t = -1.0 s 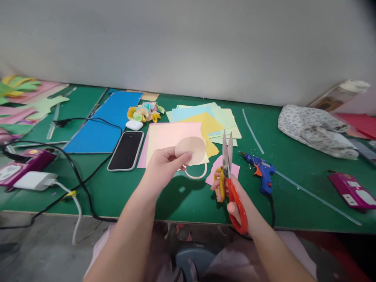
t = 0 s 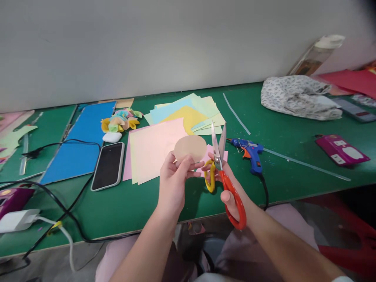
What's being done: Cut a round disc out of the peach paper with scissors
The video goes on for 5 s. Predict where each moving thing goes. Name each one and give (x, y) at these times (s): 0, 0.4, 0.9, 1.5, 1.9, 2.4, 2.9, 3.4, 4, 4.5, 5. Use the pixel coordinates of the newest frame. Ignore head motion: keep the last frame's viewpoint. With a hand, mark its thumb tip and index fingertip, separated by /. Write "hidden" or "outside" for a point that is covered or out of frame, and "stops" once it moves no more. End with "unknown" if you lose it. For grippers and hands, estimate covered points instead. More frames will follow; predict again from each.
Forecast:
peach paper disc: (190, 149) (197, 158) (183, 155) (179, 156) (180, 157) (181, 157) (181, 157) (181, 155) (180, 152) (178, 151) (177, 149)
scissors with red and yellow handles: (220, 169) (219, 171) (215, 176) (206, 181) stops
left hand: (196, 154)/(188, 156) (207, 164)/(204, 172) (194, 158)/(195, 171) (197, 156)/(196, 174) (196, 155)/(197, 169) (199, 156)/(198, 168) (198, 156)/(197, 168) (196, 155)/(195, 166) (195, 155)/(194, 160) (194, 156)/(190, 156) (190, 153)/(187, 154)
right hand: (222, 195)/(204, 157) (213, 190)/(202, 163) (210, 200)/(201, 166) (196, 213)/(192, 172) (190, 206)/(192, 172) (190, 205)/(192, 174) (192, 200)/(193, 179) (195, 200)/(195, 181) stops

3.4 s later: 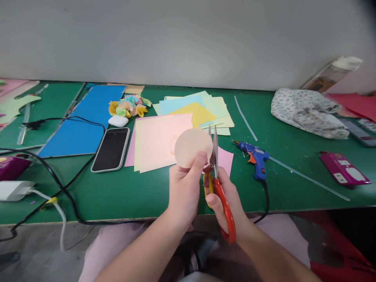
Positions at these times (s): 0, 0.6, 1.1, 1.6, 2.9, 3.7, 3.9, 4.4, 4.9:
peach paper disc: (193, 148) (192, 146) (191, 144) (190, 142) (186, 136) (185, 139) (189, 141) (196, 145) (195, 144)
left hand: (210, 150)/(206, 161) (208, 151)/(205, 156) (205, 152)/(202, 151) (202, 147)/(200, 149) (194, 143)/(194, 147) (199, 146)/(196, 148) (203, 148)/(200, 153) (207, 152)/(206, 157) (205, 152)/(204, 158)
right hand: (206, 194)/(201, 177) (208, 194)/(202, 175) (208, 194)/(201, 176) (207, 194)/(202, 177) (206, 193)/(203, 180) (205, 205)/(197, 176) (212, 206)/(197, 174) (216, 201)/(200, 171) (216, 201)/(202, 173)

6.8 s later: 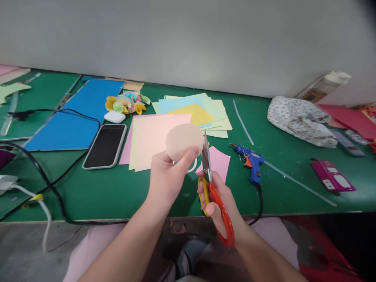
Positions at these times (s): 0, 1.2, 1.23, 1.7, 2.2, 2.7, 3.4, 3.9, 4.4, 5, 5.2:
peach paper disc: (184, 143) (189, 148) (189, 148) (189, 147) (188, 145) (187, 143) (185, 140) (184, 138) (181, 134) (190, 139) (190, 139)
left hand: (198, 147)/(195, 154) (203, 150)/(199, 163) (203, 151)/(199, 162) (203, 150)/(199, 161) (202, 150)/(198, 158) (199, 149)/(197, 155) (195, 147)/(192, 154) (193, 144)/(190, 151) (187, 142)/(186, 148) (198, 148)/(193, 156) (197, 148)/(193, 155)
right hand: (209, 208)/(194, 178) (206, 200)/(196, 177) (206, 201)/(196, 177) (206, 200)/(198, 179) (206, 197)/(199, 180) (206, 197)/(198, 181) (205, 195)/(199, 182) (204, 195)/(198, 182) (203, 197)/(198, 183) (213, 199)/(201, 177) (212, 197)/(201, 178)

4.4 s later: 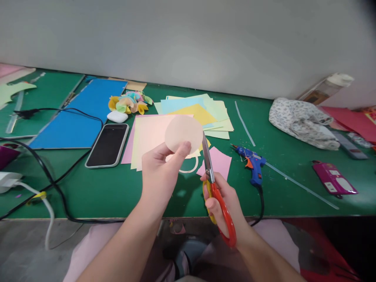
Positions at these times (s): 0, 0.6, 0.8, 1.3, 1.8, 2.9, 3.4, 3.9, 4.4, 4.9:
peach paper disc: (184, 135) (192, 140) (192, 140) (190, 138) (186, 135) (189, 142) (187, 140) (185, 138) (186, 141) (188, 141)
left hand: (189, 143)/(188, 148) (200, 148)/(195, 156) (199, 148)/(195, 156) (195, 146)/(192, 150) (187, 143)/(185, 154) (200, 150)/(194, 155) (195, 148)/(191, 153) (190, 145)/(188, 152) (197, 150)/(194, 155) (197, 151)/(193, 158)
right hand: (205, 198)/(199, 183) (215, 199)/(202, 178) (214, 197)/(202, 179) (211, 196)/(202, 180) (208, 197)/(202, 182) (215, 204)/(199, 180) (213, 204)/(200, 182) (209, 201)/(200, 183) (213, 210)/(198, 181) (212, 206)/(200, 182)

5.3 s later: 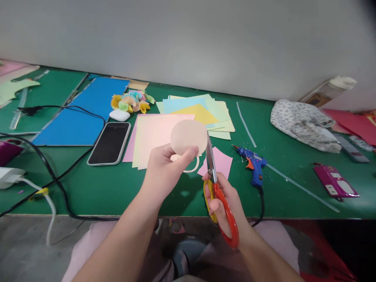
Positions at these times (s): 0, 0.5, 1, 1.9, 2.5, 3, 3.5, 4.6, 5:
left hand: (198, 148)/(194, 156) (194, 147)/(192, 155) (199, 153)/(194, 164) (192, 146)/(190, 157) (196, 149)/(194, 162) (193, 146)/(192, 157) (195, 147)/(193, 155) (198, 149)/(192, 161) (194, 146)/(192, 156)
right hand: (212, 202)/(202, 182) (208, 199)/(202, 183) (216, 204)/(200, 179) (211, 201)/(201, 183) (219, 200)/(201, 179) (216, 199)/(201, 181) (214, 205)/(200, 183) (217, 204)/(201, 182) (214, 201)/(201, 182)

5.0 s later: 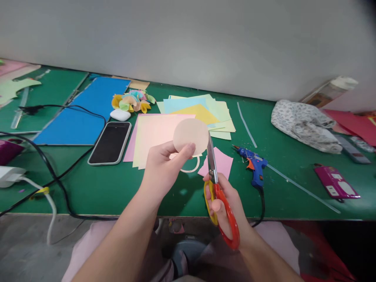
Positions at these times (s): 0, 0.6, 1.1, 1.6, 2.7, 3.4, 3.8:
peach paper disc: (191, 137) (197, 143) (195, 140) (193, 143) (190, 141) (189, 138) (202, 152)
left hand: (194, 146)/(192, 156) (200, 151)/(195, 164) (196, 148)/(194, 160) (198, 150)/(195, 159) (194, 146)/(189, 157) (193, 146)/(189, 156) (209, 158)/(205, 166)
right hand: (215, 202)/(201, 183) (219, 200)/(204, 179) (217, 200)/(203, 181) (219, 205)/(201, 179) (218, 204)/(201, 183) (222, 204)/(201, 178) (225, 203)/(201, 170)

